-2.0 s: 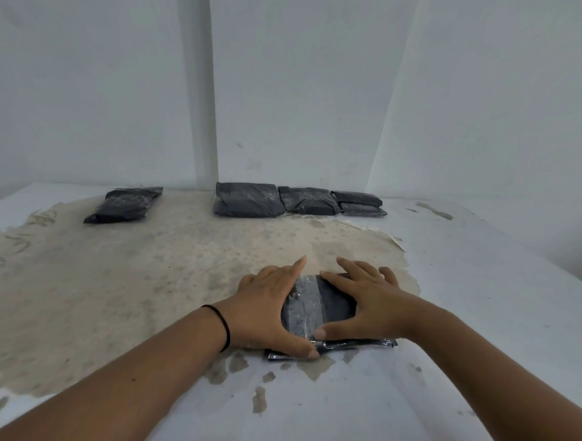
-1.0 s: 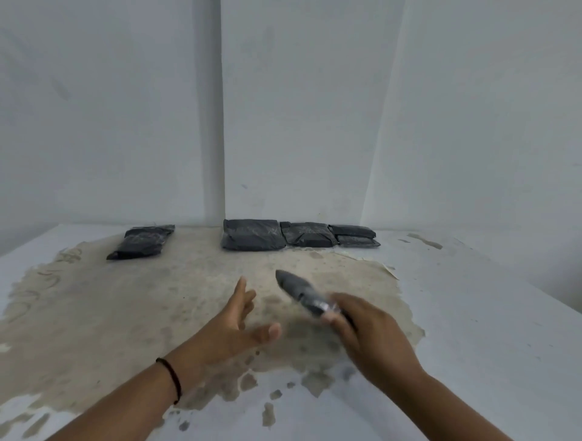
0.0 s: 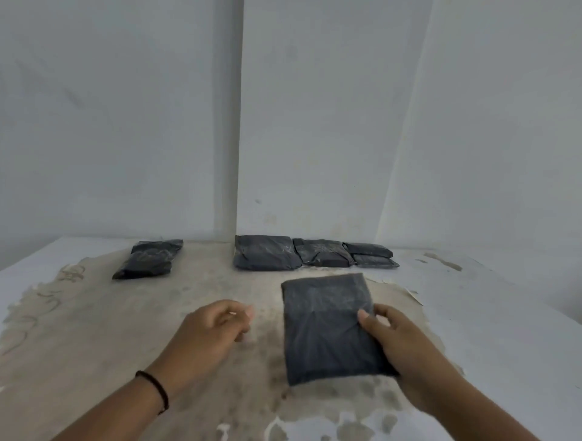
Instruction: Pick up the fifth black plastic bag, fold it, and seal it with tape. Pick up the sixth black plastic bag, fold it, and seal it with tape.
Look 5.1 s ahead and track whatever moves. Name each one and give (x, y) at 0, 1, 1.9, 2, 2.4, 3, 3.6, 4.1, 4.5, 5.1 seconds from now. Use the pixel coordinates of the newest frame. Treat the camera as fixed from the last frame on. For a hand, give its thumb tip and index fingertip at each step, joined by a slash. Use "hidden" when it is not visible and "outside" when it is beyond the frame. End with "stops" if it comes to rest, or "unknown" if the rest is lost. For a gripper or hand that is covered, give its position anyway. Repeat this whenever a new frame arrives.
large black plastic package: (332, 329) (355, 288) (373, 289) stops
small black plastic package: (149, 259) (149, 259) (149, 259) (149, 259) (149, 259) (155, 255) (225, 269) (221, 299) (218, 294) (217, 307)
left hand: (252, 308)/(249, 318) (240, 330)/(241, 319) (235, 324)/(236, 318) (225, 319)/(230, 315) (168, 279)/(171, 282) (158, 263)/(123, 259) (216, 293)/(213, 278) (214, 281)/(219, 271) (214, 282)/(218, 263) (218, 288)/(210, 266)
right hand: (356, 310)/(354, 311) (345, 289)/(360, 278) (346, 280)/(350, 268) (317, 284)/(318, 276) (257, 295)/(256, 287) (252, 295)/(250, 291) (245, 273)/(248, 272) (226, 300)/(221, 285) (232, 279)/(224, 273) (234, 290)/(228, 257)

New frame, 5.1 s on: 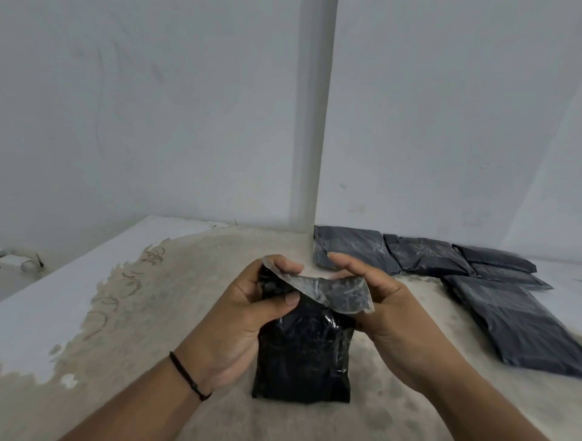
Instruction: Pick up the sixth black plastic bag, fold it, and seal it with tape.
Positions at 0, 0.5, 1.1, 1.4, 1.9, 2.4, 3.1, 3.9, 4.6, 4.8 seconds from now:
small black plastic package: (305, 335) (304, 339) (306, 345) (309, 344) (334, 346) (353, 402) outside outside outside outside
left hand: (306, 307)/(298, 277) (257, 257)/(282, 284) (289, 316)/(294, 296) (294, 321)/(296, 293) (294, 298)/(302, 296) (322, 377)/(327, 351) outside/(209, 439) outside outside outside
right hand: (326, 310)/(322, 264) (330, 305)/(333, 305) (350, 306)/(336, 304) (325, 312)/(341, 281) (343, 295)/(345, 297) (343, 325)/(340, 330) outside outside unknown

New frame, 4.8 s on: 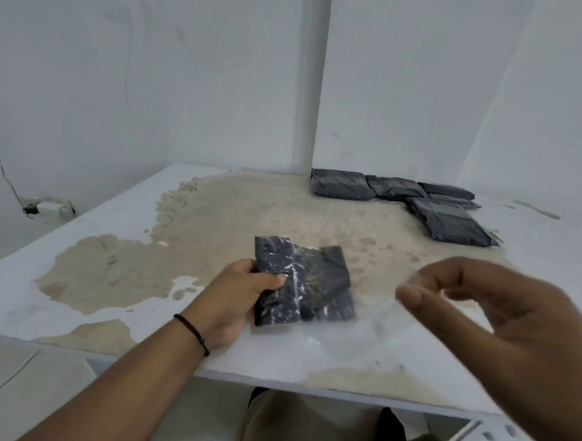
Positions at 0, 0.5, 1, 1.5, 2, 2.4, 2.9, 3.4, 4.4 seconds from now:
small black plastic package: (303, 282) (371, 299) (374, 303) (373, 303) (373, 302) (375, 301) stops
clear tape strip: (368, 323) (407, 271) (381, 282) (382, 275) (369, 292) (369, 296) stops
left hand: (285, 280)/(288, 274) (362, 288)/(344, 244) (349, 304)/(354, 286) (352, 317)/(356, 285) (351, 317)/(355, 286) (347, 308)/(350, 285) (343, 315)/(349, 288) (342, 316)/(357, 284) (350, 305)/(363, 295)
right hand: (407, 300)/(401, 282) (424, 253)/(418, 259) (378, 261)/(385, 261) (383, 248)/(386, 251) (361, 268)/(372, 268) (358, 274)/(372, 274) (356, 263)/(375, 272) (353, 265)/(382, 270) (372, 310)/(365, 271)

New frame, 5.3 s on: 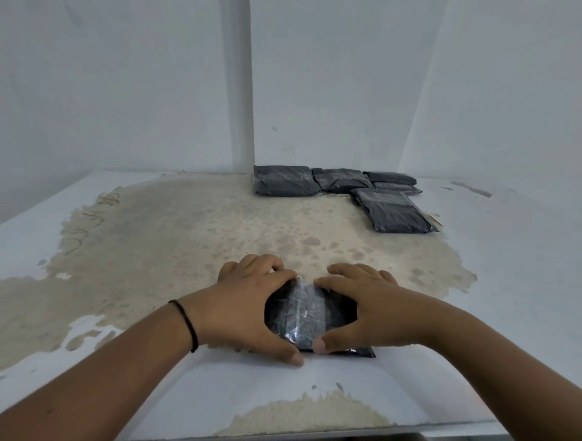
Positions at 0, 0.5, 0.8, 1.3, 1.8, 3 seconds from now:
small black plastic package: (314, 315) (323, 283) (322, 259) (317, 239) (316, 211) (329, 198)
clear tape strip: (306, 314) (320, 284) (326, 250) (316, 227) (316, 202) (329, 195)
left hand: (306, 358)/(305, 276) (301, 283)/(267, 247) (292, 264)/(292, 247) (273, 221)/(282, 210) (263, 212)/(262, 211) (261, 230)/(262, 225)
right hand: (312, 347)/(308, 275) (322, 325)/(339, 238) (336, 278)/(358, 214) (340, 234)/(326, 258) (324, 216)/(324, 224) (309, 209)/(314, 207)

